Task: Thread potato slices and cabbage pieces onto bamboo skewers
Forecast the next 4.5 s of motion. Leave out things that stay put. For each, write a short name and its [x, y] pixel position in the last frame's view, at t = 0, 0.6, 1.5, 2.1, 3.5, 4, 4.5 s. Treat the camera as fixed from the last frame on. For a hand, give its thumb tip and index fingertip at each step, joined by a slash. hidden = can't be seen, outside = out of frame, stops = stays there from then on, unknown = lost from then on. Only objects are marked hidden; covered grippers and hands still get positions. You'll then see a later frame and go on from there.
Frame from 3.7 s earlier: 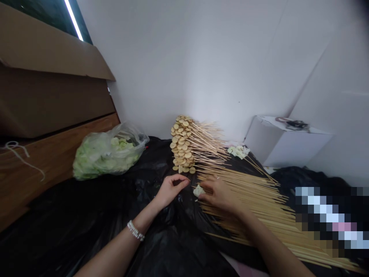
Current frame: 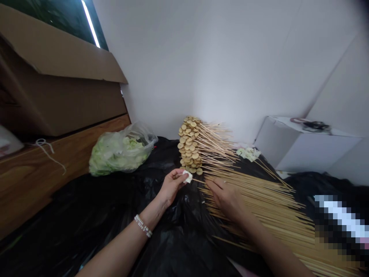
ragged pale cabbage piece: [188, 177] [193, 180] [192, 177] [194, 179] [197, 182] [186, 172] [190, 176]
left hand: [189, 175]/[185, 173] [194, 177]/[190, 177] [190, 174]/[191, 172] [193, 179]/[193, 175] [198, 182]/[199, 178] [188, 173]/[185, 172] [191, 175]/[189, 175]
right hand: [213, 188]/[205, 183] [212, 190]/[206, 185] [212, 188]/[205, 187] [212, 189]/[205, 189] [209, 189]/[202, 188] [209, 187]/[207, 190] [209, 188]/[206, 193]

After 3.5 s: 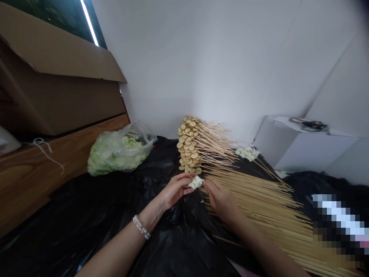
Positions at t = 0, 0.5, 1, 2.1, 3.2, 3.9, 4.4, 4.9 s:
ragged pale cabbage piece: [196, 182] [185, 172] [189, 176] [191, 181] [190, 186] [191, 186] [195, 178] [221, 209]
bamboo skewer: [216, 192] [210, 187] [210, 189] [201, 187] [202, 192] [203, 192] [207, 183] [233, 222]
black plastic sheet: [172, 223] [172, 223] [172, 223] [172, 223] [172, 223] [164, 223] [163, 230] [165, 231]
left hand: [196, 183]/[198, 178] [187, 173]/[184, 172] [189, 175]/[187, 175] [192, 179]/[191, 176] [127, 124]/[132, 124] outside outside/[216, 255] outside/[223, 241]
right hand: [207, 189]/[201, 188] [208, 187]/[205, 191] [208, 188]/[205, 193] [206, 190]/[203, 195] [205, 194]/[204, 200] [206, 194]/[205, 198] [210, 185]/[209, 191] [234, 228]/[236, 230]

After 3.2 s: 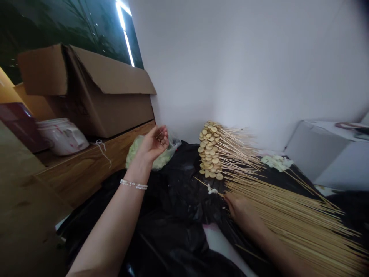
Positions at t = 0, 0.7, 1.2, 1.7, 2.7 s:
ragged pale cabbage piece: [212, 189] [212, 189] [217, 181] [245, 217] [224, 217]
bamboo skewer: [224, 196] [225, 196] [229, 188] [259, 232] [240, 234]
black plastic sheet: [184, 220] [187, 219] [186, 227] [187, 228] [184, 220]
left hand: [160, 128]/[164, 129] outside outside/[239, 261] outside/[247, 249] [231, 254]/[229, 236]
right hand: [227, 199]/[225, 205] [228, 199]/[227, 203] [233, 190]/[231, 196] [260, 239]/[262, 241] [244, 241]/[246, 253]

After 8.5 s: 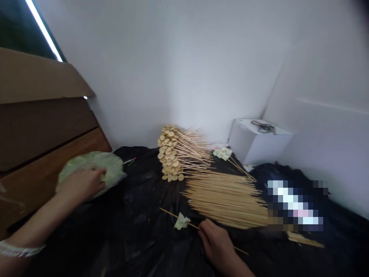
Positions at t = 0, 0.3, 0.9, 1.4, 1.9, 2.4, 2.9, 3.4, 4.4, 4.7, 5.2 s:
ragged pale cabbage piece: [182, 222] [182, 220] [182, 220] [186, 219] [178, 188] [169, 179] [173, 176] [178, 174] [176, 177] [172, 185] [171, 188]
bamboo skewer: [199, 229] [199, 227] [200, 227] [202, 227] [192, 193] [181, 184] [184, 181] [188, 181] [186, 184] [184, 189] [184, 191]
square cabbage piece: hidden hidden hidden hidden hidden [171, 204] [174, 188] [172, 192] [162, 185] [146, 179] [144, 179]
right hand: [203, 231]/[200, 237] [203, 230]/[200, 233] [203, 230]/[201, 234] [205, 231]/[202, 233] [196, 199]/[194, 204] [184, 188]/[183, 190] [187, 185]/[185, 187] [188, 185]/[187, 189] [186, 187]/[187, 190] [185, 190]/[185, 195] [186, 192]/[185, 197]

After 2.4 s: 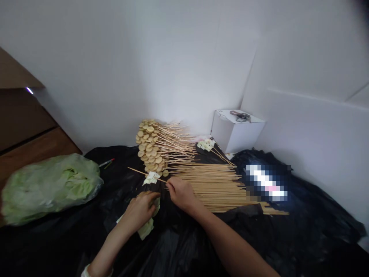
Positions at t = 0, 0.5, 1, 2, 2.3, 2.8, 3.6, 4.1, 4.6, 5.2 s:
ragged pale cabbage piece: [152, 178] [156, 174] [160, 172] [158, 175] [154, 184] [154, 187] [154, 187] [152, 189] stops
bamboo skewer: [165, 182] [168, 178] [172, 178] [170, 180] [168, 186] [168, 188] [168, 189] [167, 190] [165, 191] [165, 193]
square cabbage piece: [156, 203] [158, 186] [155, 191] [143, 186] [123, 182] [121, 183] [129, 183] [126, 183] [127, 186] [129, 187]
left hand: [151, 205]/[161, 196] [155, 184]/[155, 185] [151, 187]/[151, 181] [145, 186]/[142, 182] [124, 182]/[123, 181] [122, 182]/[122, 180] [130, 183]/[131, 181] [120, 182]/[124, 184] [121, 183]/[122, 180] [124, 183]/[125, 177]
right hand: [168, 185]/[168, 187] [171, 181]/[170, 184] [172, 181]/[171, 185] [170, 184]/[171, 187] [169, 187]/[169, 192] [170, 189]/[169, 193] [170, 190]/[168, 194] [169, 191]/[166, 194] [168, 192]/[164, 194] [167, 194]/[163, 199]

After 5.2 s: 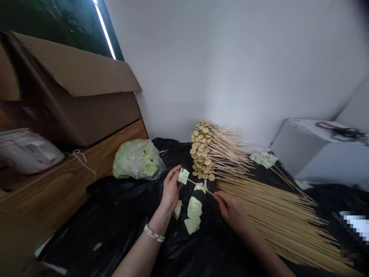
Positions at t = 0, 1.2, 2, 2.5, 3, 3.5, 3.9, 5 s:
square cabbage piece: [183, 176] [186, 174] [187, 174] [190, 176] [192, 176] [194, 175] [190, 175] [189, 178]
left hand: [181, 172]/[180, 167] [191, 175]/[182, 166] [195, 177]/[186, 168] [192, 176]/[187, 169] [201, 185]/[194, 169] [200, 183]/[190, 166] [191, 175]/[186, 167] [210, 193]/[209, 190]
right hand: [216, 197]/[211, 201] [216, 198]/[211, 197] [215, 197]/[211, 202] [216, 197]/[210, 196] stops

